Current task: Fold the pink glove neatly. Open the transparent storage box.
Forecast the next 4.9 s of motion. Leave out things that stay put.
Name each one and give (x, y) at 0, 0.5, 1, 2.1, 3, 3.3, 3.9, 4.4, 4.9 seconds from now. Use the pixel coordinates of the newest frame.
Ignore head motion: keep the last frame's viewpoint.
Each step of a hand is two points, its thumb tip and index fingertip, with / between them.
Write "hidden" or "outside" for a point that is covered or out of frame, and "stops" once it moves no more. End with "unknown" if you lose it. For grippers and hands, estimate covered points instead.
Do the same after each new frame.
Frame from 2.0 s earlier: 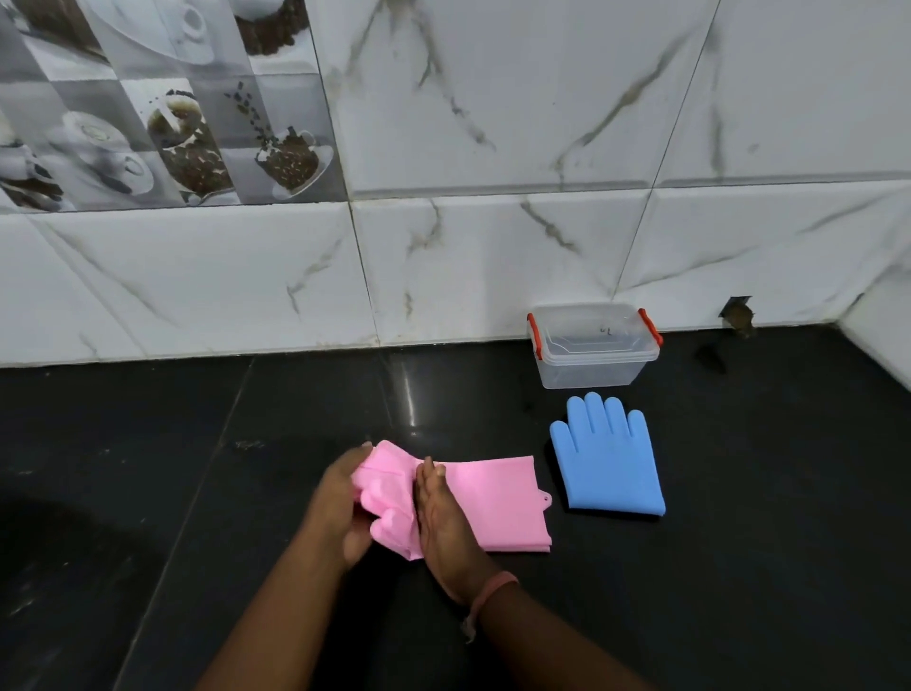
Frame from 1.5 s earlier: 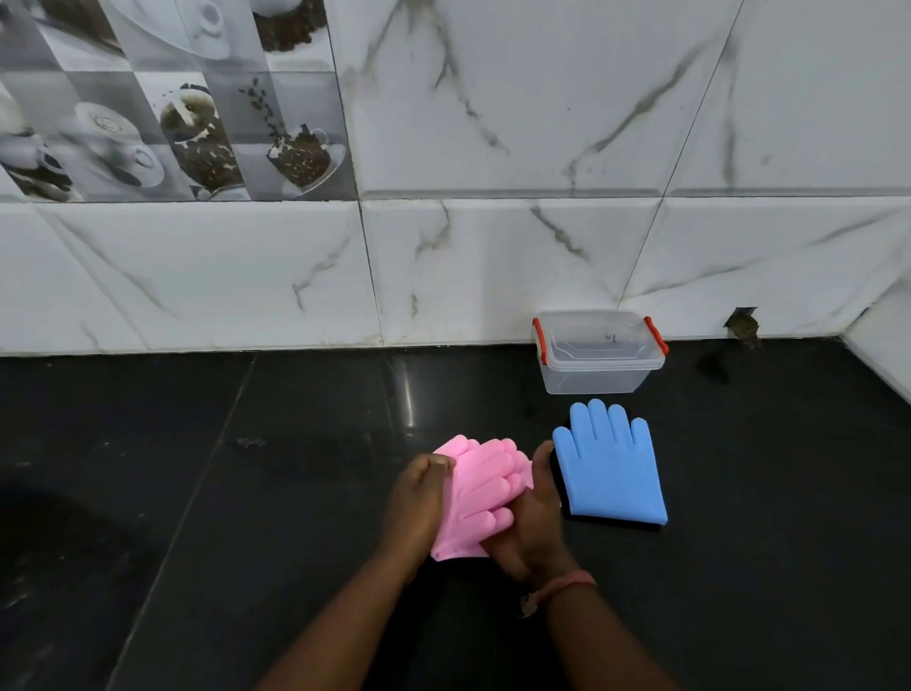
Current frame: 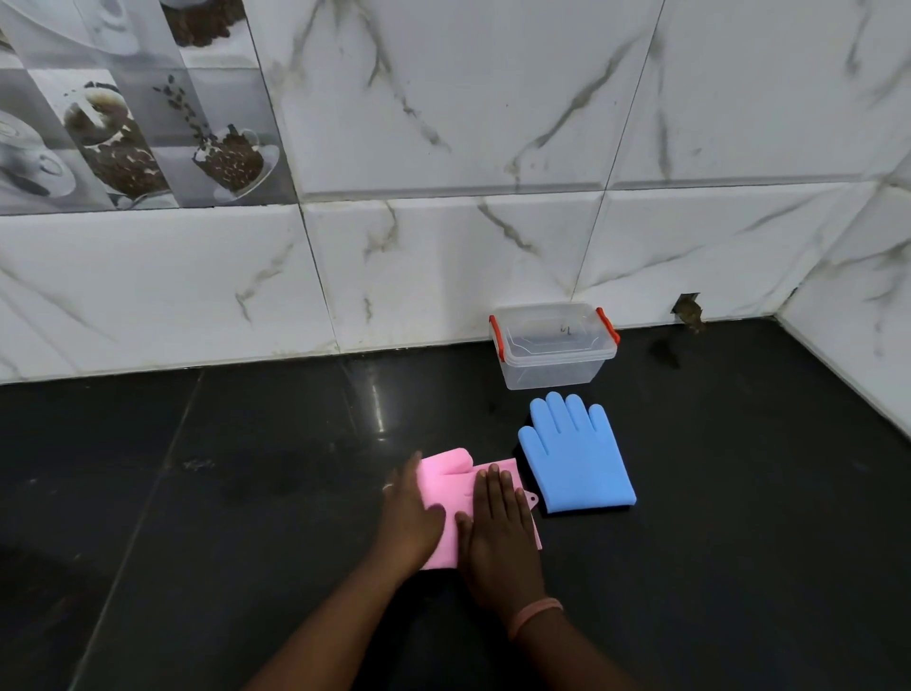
pink silicone glove: (463, 503) (459, 505) (454, 480) (469, 458) (428, 501) stops
clear storage box with red latches: (552, 358) (552, 358) (552, 358) (555, 346) (408, 608) (407, 618) (409, 623) (401, 626) (407, 634)
clear plastic box lid: (552, 332) (552, 332) (552, 332) (553, 330) (412, 594) (413, 596) (409, 611) (401, 611) (388, 424)
left hand: (432, 507)/(415, 454) (450, 488)/(456, 485) (414, 459)/(436, 444) (452, 468)/(424, 470) (338, 567)/(359, 589) (335, 556)/(354, 606) (335, 624)/(345, 626) (337, 605)/(352, 602) (339, 606)/(353, 612)
right hand: (464, 510)/(487, 467) (485, 490)/(508, 460) (484, 442)/(483, 445) (530, 351)/(542, 360) (502, 524)/(497, 530) (515, 536)/(495, 536) (458, 549)/(503, 493) (384, 689)/(364, 542) (436, 419)/(451, 430)

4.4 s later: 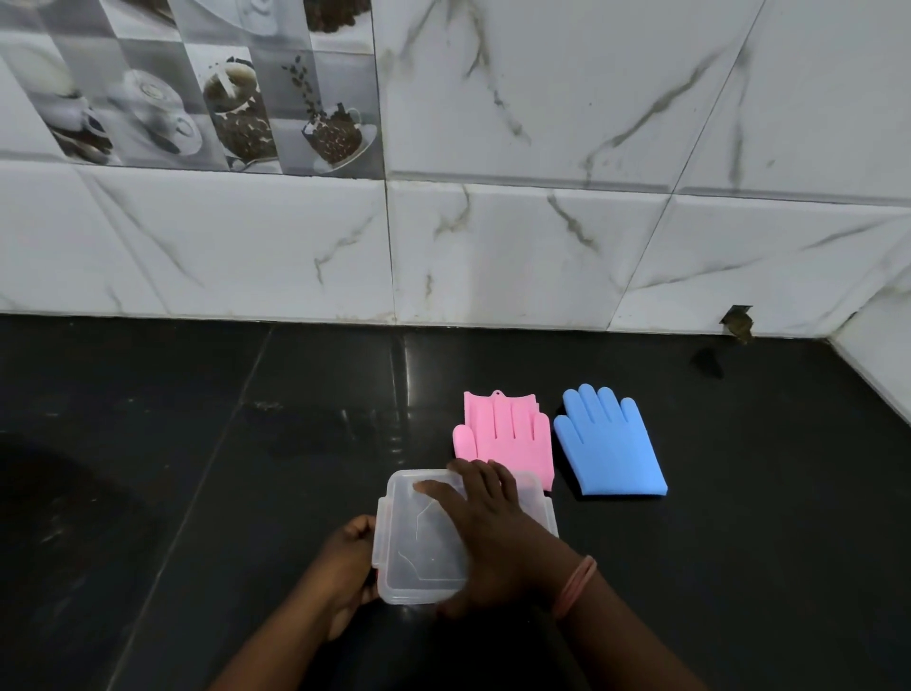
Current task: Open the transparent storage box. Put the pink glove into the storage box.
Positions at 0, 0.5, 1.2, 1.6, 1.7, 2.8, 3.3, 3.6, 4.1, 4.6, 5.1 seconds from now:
pink silicone glove: (504, 436) (504, 436) (504, 436) (495, 431) (495, 432) (476, 478) (479, 457) (479, 423) (487, 452) (484, 435) (477, 437)
clear storage box with red latches: (463, 543) (467, 549) (466, 527) (481, 523) (481, 523) (481, 523) (478, 524) (480, 487) (480, 453) stops
clear plastic box lid: (458, 536) (468, 376) (448, 359) stops
left hand: (388, 537)/(400, 536) (389, 538)/(400, 546) (391, 526)/(399, 531) (412, 419)/(422, 417) (444, 418)/(450, 427) (457, 489)/(469, 474) (465, 449)/(465, 443) (461, 423)/(461, 418) (472, 436)/(467, 439) (448, 445)/(438, 405) (462, 474)/(463, 435)
right hand: (431, 605)/(422, 482) (502, 380)/(512, 392) (463, 372)/(459, 373) (516, 436)/(539, 433) (510, 440)/(527, 434) (486, 485)/(502, 470) (483, 462)/(506, 448) (493, 415)/(512, 414) (507, 443)/(514, 442) (507, 438)/(503, 434) (500, 428)/(497, 422)

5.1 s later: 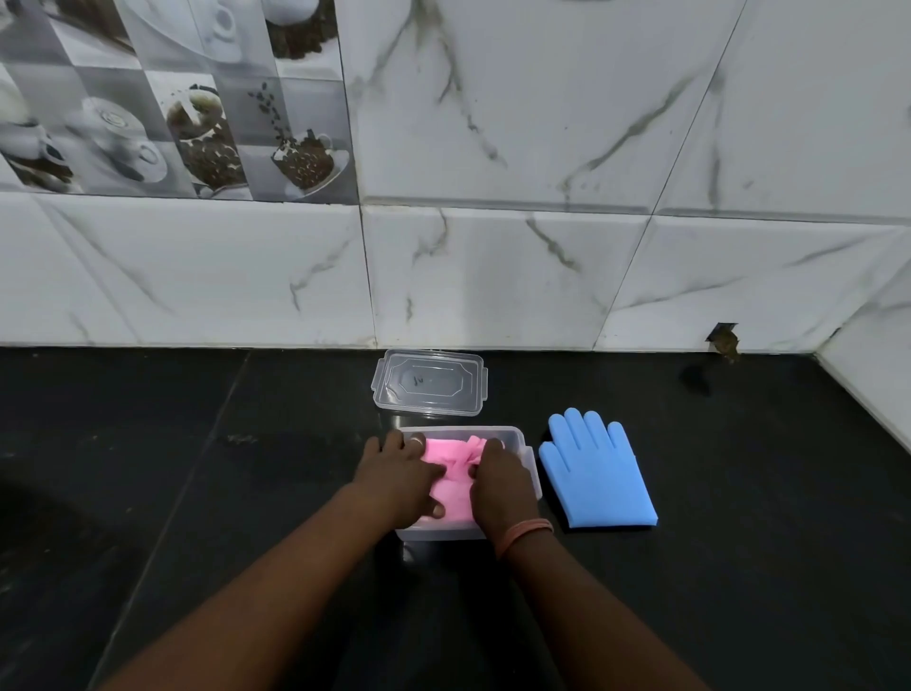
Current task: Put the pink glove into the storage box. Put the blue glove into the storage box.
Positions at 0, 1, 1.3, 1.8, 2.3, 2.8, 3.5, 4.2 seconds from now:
pink silicone glove: (453, 480) (453, 482) (445, 501) (453, 489) (478, 495) stops
blue silicone glove: (598, 472) (598, 472) (598, 472) (598, 472) (592, 470) (599, 455) (466, 437) (461, 469)
left hand: (443, 510)/(444, 467) (442, 513)/(443, 458) (433, 506)/(432, 470) (435, 494)/(430, 472) (542, 432)/(551, 430) (607, 490)/(589, 483) (451, 428)/(460, 420) (438, 473)/(432, 418)
right hand: (482, 460)/(479, 453) (460, 501)/(475, 475) (461, 494)/(462, 468) (462, 511)/(459, 452) (598, 448)/(615, 449) (600, 456)/(599, 444) (497, 428)/(488, 414) (482, 473)/(505, 447)

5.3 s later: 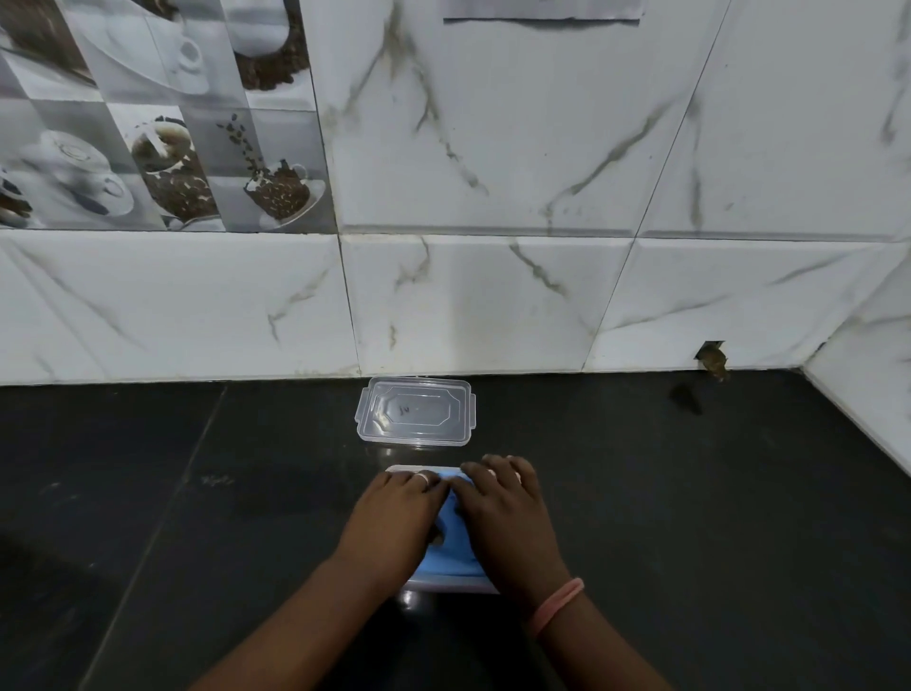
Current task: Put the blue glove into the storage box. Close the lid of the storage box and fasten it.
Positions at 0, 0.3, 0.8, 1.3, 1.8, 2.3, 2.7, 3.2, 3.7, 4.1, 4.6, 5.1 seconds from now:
clear plastic box lid: (416, 412) (416, 412) (416, 412) (416, 412) (416, 412) (416, 412) (416, 412) (416, 412) (418, 409) (451, 418) (450, 504) (447, 529)
left hand: (439, 524)/(452, 485) (427, 552)/(442, 471) (432, 556)/(431, 484) (435, 551)/(430, 502) (432, 554)/(435, 475) (424, 554)/(432, 497) (430, 559)/(440, 484) (416, 414)/(424, 418) (367, 401)/(370, 408) (364, 412)/(392, 391) (386, 501)/(390, 447) (383, 524)/(374, 470)
right hand: (469, 512)/(460, 493) (452, 558)/(466, 476) (445, 557)/(460, 484) (487, 527)/(483, 501) (464, 530)/(478, 484) (476, 506)/(469, 492) (476, 534)/(457, 490) (462, 413)/(460, 423) (467, 418)/(467, 418) (541, 427)/(513, 401) (520, 502)/(526, 459) (522, 538)/(533, 492)

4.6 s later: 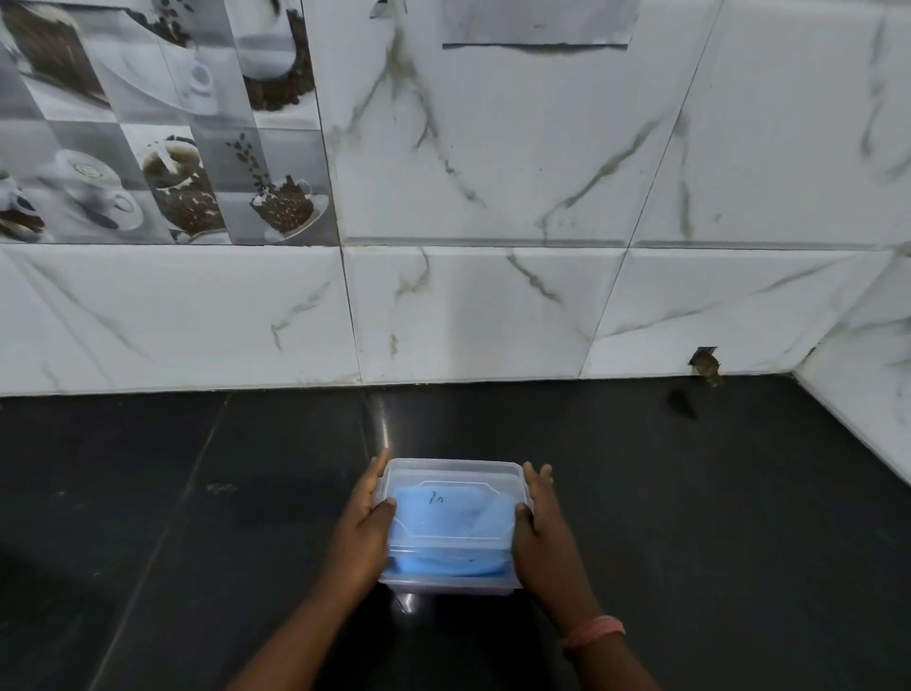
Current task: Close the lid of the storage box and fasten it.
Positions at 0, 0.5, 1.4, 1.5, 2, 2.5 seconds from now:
pink silicone glove: hidden hidden hidden hidden (454, 545) (442, 432)
blue silicone glove: (450, 529) (450, 529) (450, 529) (450, 529) (455, 489) (442, 392)
clear storage box with red latches: (450, 540) (448, 545) (452, 539) (453, 537) (455, 500) (442, 403)
clear plastic box lid: (451, 507) (448, 532) (452, 526) (453, 525) (455, 486) (441, 390)
left hand: (388, 505)/(392, 452) (386, 529)/(377, 475) (380, 513)/(372, 516) (375, 521)/(375, 519) (380, 468)/(388, 500) (391, 382)/(401, 397)
right hand: (519, 505)/(525, 463) (522, 540)/(532, 496) (519, 529)/(522, 531) (519, 533)/(520, 530) (521, 481)/(523, 491) (496, 396)/(496, 370)

